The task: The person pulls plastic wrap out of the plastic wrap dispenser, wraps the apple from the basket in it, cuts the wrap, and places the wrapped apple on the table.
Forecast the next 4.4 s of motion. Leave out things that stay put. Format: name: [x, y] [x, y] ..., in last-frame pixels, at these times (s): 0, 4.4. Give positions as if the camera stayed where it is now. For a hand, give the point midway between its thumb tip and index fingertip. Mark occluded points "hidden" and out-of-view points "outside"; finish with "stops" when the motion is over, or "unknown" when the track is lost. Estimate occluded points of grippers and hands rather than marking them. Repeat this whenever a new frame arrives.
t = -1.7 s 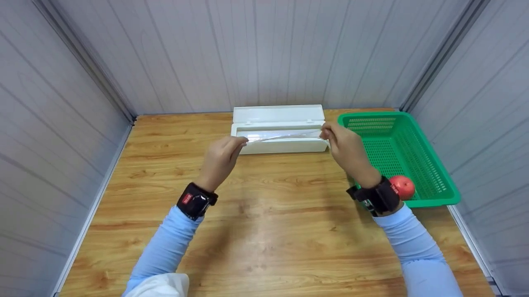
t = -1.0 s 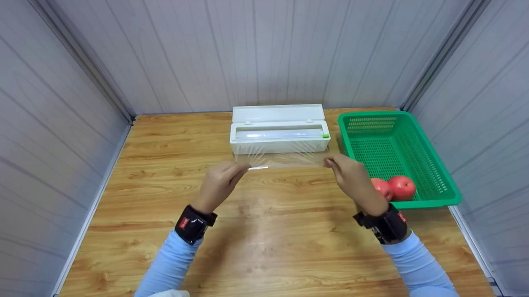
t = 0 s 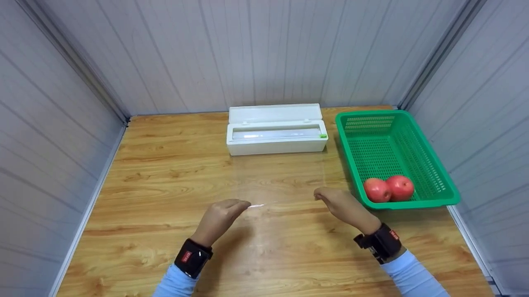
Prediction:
right hand: [314, 195] [340, 191]

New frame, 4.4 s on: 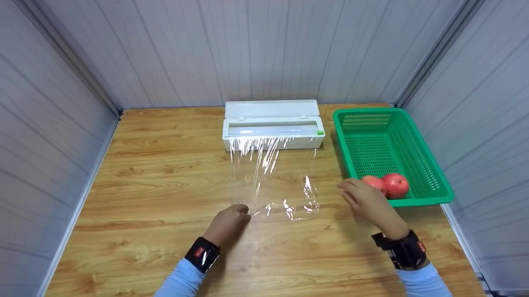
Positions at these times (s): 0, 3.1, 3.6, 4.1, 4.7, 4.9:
red apple: [374, 186] [374, 177] [375, 178] [369, 182] [345, 190] [331, 193]
right hand: [337, 188] [367, 173] [368, 174] [358, 180] [334, 188] [320, 193]

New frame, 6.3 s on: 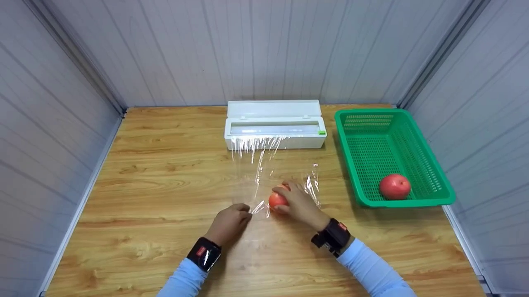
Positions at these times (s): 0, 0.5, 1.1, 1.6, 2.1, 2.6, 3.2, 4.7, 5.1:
right hand: [271, 198] [269, 195] [276, 197] [278, 197] [275, 198] [274, 199] [278, 201] [306, 208] [312, 210]

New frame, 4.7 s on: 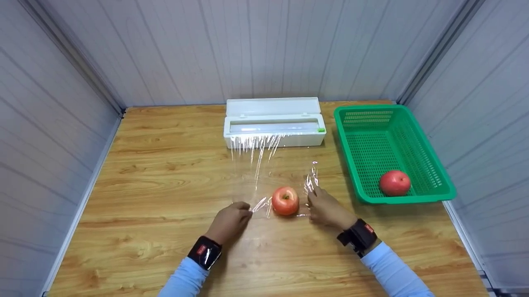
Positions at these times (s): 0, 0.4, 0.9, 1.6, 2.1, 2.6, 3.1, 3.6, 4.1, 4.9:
red apple: [285, 201] [285, 201] [285, 201] [283, 199] [283, 199] [282, 198] [283, 197] [280, 193] [276, 190] [274, 187]
left hand: [249, 213] [249, 213] [249, 213] [248, 213] [248, 212] [248, 212] [248, 211] [248, 207] [246, 200] [245, 196]
right hand: [306, 205] [313, 208] [314, 208] [314, 205] [318, 207] [315, 199] [316, 206] [316, 204] [317, 201] [318, 198]

